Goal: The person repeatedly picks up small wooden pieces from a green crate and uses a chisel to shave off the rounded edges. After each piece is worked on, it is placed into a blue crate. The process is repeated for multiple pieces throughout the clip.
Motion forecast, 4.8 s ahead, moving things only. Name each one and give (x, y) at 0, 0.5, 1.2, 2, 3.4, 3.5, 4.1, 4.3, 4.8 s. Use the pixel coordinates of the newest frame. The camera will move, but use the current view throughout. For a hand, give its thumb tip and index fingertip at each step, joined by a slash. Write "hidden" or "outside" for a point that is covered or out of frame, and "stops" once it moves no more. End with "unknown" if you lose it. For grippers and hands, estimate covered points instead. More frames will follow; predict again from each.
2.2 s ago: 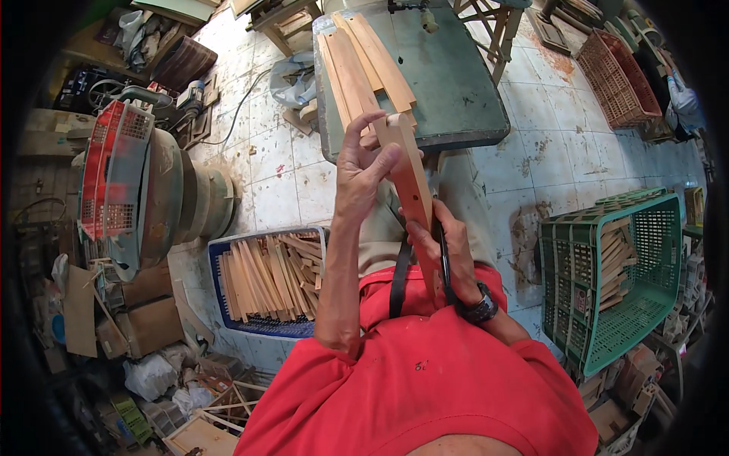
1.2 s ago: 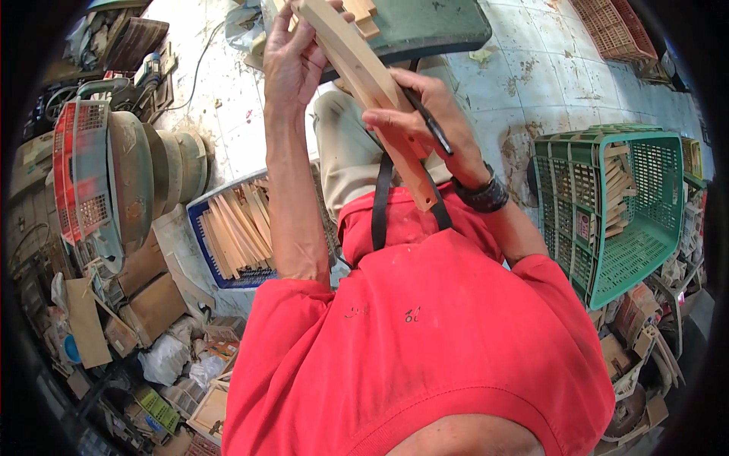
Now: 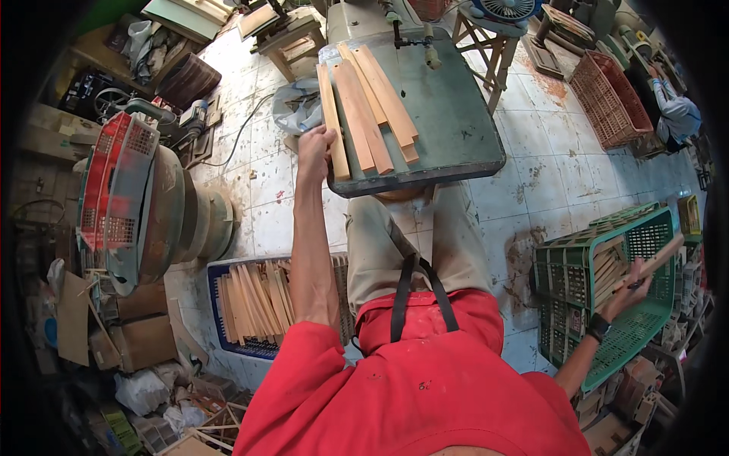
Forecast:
round-ended wooden template slat: (649, 266) (474, 207) (430, 214) (428, 236) (418, 247) stops
black pen: hidden (483, 268) (453, 281) (454, 298) (462, 282) (462, 281) (462, 286) stops
pale wooden slat with hole: (331, 121) (360, 163) (417, 149) (430, 226) (419, 249) (418, 250) (413, 242) (411, 244) (415, 253)
left hand: (335, 131)/(340, 129) (342, 173)/(366, 159) (409, 193)/(404, 162) (422, 203)/(407, 157) (400, 203)/(393, 166) (401, 203)/(393, 166) (399, 201)/(390, 165) (400, 199)/(390, 165) (405, 199)/(397, 163)
right hand: (639, 261)/(638, 262) (463, 230)/(464, 215) (424, 243)/(435, 224) (420, 264)/(421, 250) (428, 283)/(409, 265) stops

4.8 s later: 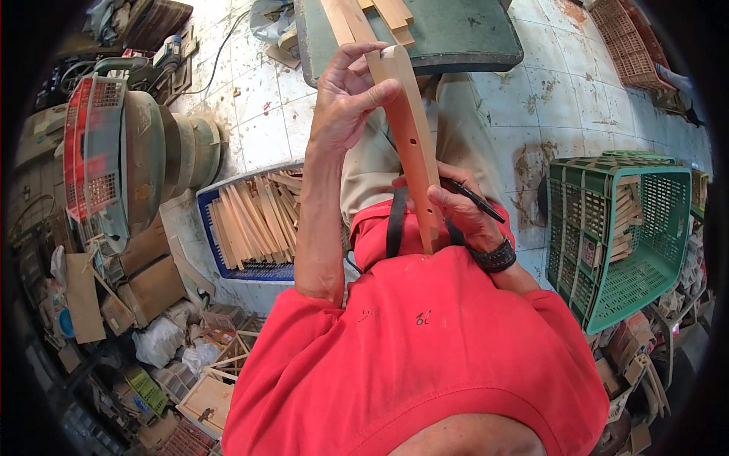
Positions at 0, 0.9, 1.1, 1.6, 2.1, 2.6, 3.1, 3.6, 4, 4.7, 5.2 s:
round-ended wooden template slat: (416, 144) (410, 148) (411, 147) (422, 155) (425, 156) (428, 156) (438, 157) (439, 156) (413, 146) (512, 126) (507, 110)
black pen: (475, 201) (458, 224) (475, 235) (561, 84) (550, 70) (597, 74) outside outside (466, 161) (573, 146) (512, 177)
pale wooden slat with hole: (401, 139) (396, 130) (397, 125) (409, 143) (413, 150) (417, 153) (421, 157) (422, 156) (401, 149) (503, 122) (390, 100)
left hand: (394, 84)/(380, 41) (420, 101)/(395, 68) (420, 99)/(401, 70) (432, 108)/(410, 70) (439, 114)/(417, 70) (442, 109)/(418, 74) (450, 98)/(428, 71) (451, 100)/(426, 69) (415, 83)/(389, 60) (471, 174)/(486, 145) (357, 60)/(316, 8)
right hand: (432, 186)/(406, 168) (409, 212)/(417, 160) (420, 206)/(424, 150) (471, 54)/(462, 50) (449, 47)/(442, 45) (520, 32)/(506, 27) (402, 34)/(423, 31) (402, 23)/(439, 23) (411, 130)/(425, 97) (542, 84)/(517, 71) (496, 133)/(497, 110)

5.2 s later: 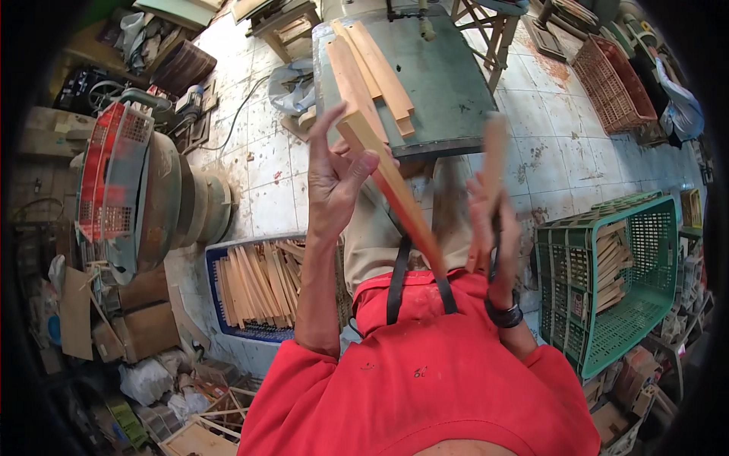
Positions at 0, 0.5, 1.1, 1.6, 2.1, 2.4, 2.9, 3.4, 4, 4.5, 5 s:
round-ended wooden template slat: (490, 188) (414, 224) (408, 225) (396, 237) (383, 241) stops
black pen: (494, 245) (440, 274) (443, 266) (443, 267) (437, 279) (436, 279) (437, 278) (438, 275) (438, 276) (451, 243) (465, 168)
pale wooden slat with hole: (395, 188) (400, 218) (395, 220) (381, 234) (371, 231) (371, 231) (374, 229) (377, 230) (376, 228) (374, 229) (378, 234)
left hand: (372, 156)/(343, 108) (407, 186)/(393, 137) (398, 180)/(387, 141) (373, 209)/(359, 157) (344, 204)/(344, 168) (343, 199)/(343, 169) (346, 197)/(349, 168) (351, 198)/(361, 140) (369, 209)/(367, 149) (383, 207)/(375, 180) (390, 212)/(379, 179)
right hand: (480, 209)/(482, 189) (410, 239)/(405, 221) (401, 235)/(400, 229) (402, 264)/(381, 244) (386, 269)/(377, 242) (386, 268)/(378, 243) (389, 267)/(379, 243) (390, 265)/(380, 242) (385, 261)/(378, 238) (418, 220)/(426, 175) (398, 165)/(389, 161)

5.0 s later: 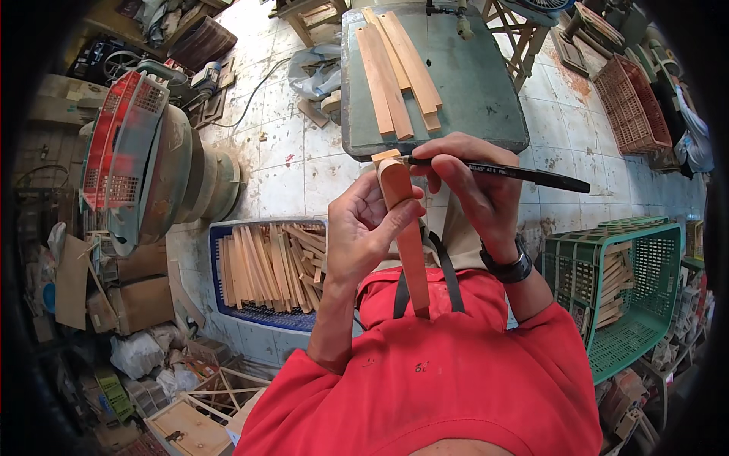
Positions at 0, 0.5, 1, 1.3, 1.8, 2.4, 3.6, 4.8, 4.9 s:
round-ended wooden template slat: (409, 237) (413, 236) (425, 229) (427, 231) (426, 234) (426, 230) (600, 251) (645, 272) (611, 214)
black pen: (499, 171) (508, 172) (498, 103) (445, 88) (421, 76) (424, 74) (607, 279) hidden hidden
pale wooden slat with hole: (400, 228) (404, 229) (414, 229) (415, 231) (415, 234) (415, 230) (590, 259) hidden hidden
pinkish wooden slat with hole: (388, 80) (388, 80) (388, 80) (388, 80) (388, 80) (388, 80) (388, 80) (365, 97) (373, 109)
left hand: (415, 206)/(405, 172) (420, 206)/(411, 173) (433, 184)/(419, 169) (434, 185)/(422, 172) (434, 186)/(419, 179) (434, 184)/(418, 176) (401, 88)/(367, 74) (369, 109)/(374, 97) (382, 129)/(383, 113)
right hand: (433, 160)/(423, 155) (439, 162)/(429, 157) (422, 137)/(426, 131) (400, 145)/(411, 132) (390, 142)/(405, 127) (388, 136)/(406, 121) (605, 247)/(600, 238) (630, 270)/(632, 265) (583, 225)/(588, 217)

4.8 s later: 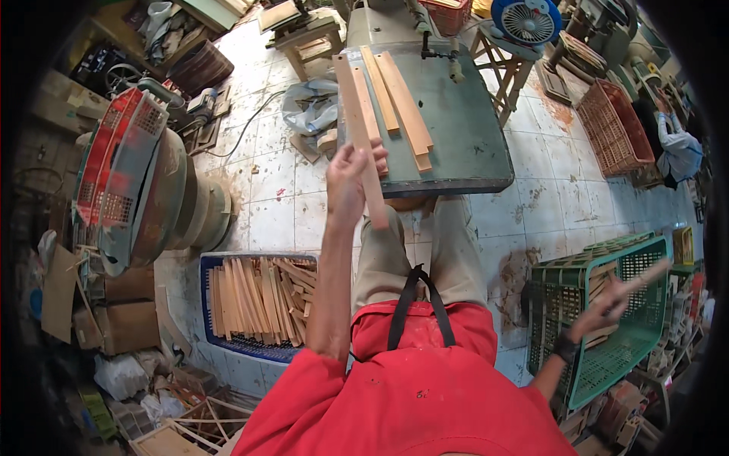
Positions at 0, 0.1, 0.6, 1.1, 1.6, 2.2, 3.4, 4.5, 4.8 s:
round-ended wooden template slat: (630, 285) (592, 236) (413, 241) (418, 259) (415, 267) (400, 273) (406, 264) (416, 274) (420, 269)
black pen: hidden hidden (452, 310) (444, 335) (431, 342) (450, 317) (446, 311) (501, 208) (519, 190)
pinkish wooden slat with hole: (361, 139) (370, 151) (379, 213) (404, 254) (402, 264) (390, 266) (397, 254) (409, 267) (412, 266)
left hand: (364, 150)/(368, 138) (376, 170)/(377, 154) (354, 174)/(335, 145) (409, 225)/(392, 172) (396, 248)/(389, 196) (377, 253)/(373, 197) (413, 237)/(401, 218) (423, 246)/(412, 220) (428, 235)/(413, 218)
right hand: (615, 286)/(617, 281) (566, 250)/(571, 242) (421, 284)/(433, 255) (410, 304)/(423, 271) (407, 313)/(424, 281) (410, 314)/(396, 289) (409, 305)/(402, 282) (445, 208)/(436, 199) (465, 187)/(455, 184)

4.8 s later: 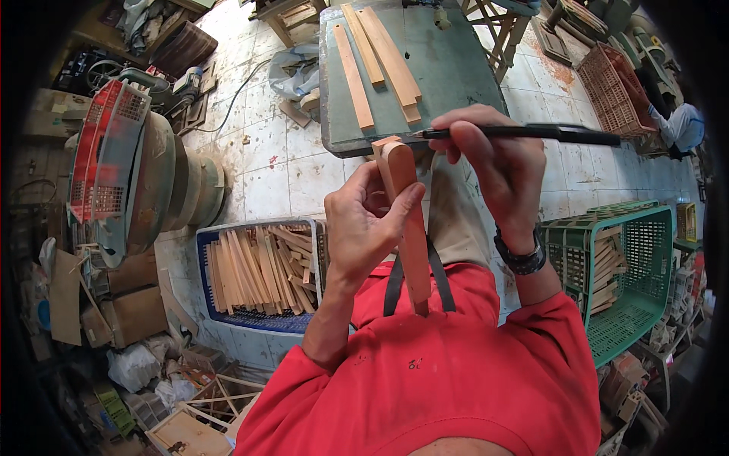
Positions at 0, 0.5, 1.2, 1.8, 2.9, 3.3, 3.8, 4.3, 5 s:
round-ended wooden template slat: (411, 226) (417, 226) (385, 190) (496, 169) (409, 220) (404, 210) (405, 224) (401, 223) (386, 227)
black pen: (518, 132) (433, 90) (413, 237) (529, 205) (450, 274) (432, 274) (431, 281) (445, 264) (440, 279)
pinkish wooden slat with hole: (401, 222) (407, 226) (371, 187) (482, 177) (394, 218) (387, 207) (391, 221) (386, 222) (375, 220)
left hand: (418, 187)/(402, 170) (426, 187)/(407, 167) (379, 145)/(367, 133) (443, 256)/(453, 241) (381, 169)/(367, 132) (378, 168)/(368, 125) (379, 188)/(367, 147) (370, 185)/(361, 148) (349, 187)/(342, 136)
right hand: (453, 128)/(443, 127) (384, 141)/(413, 141) (384, 233)/(395, 192) (503, 158)/(478, 147) (408, 257)/(412, 231) (396, 250)/(407, 220) (398, 260)/(410, 230) (414, 263)/(392, 243) (397, 272)/(390, 244)

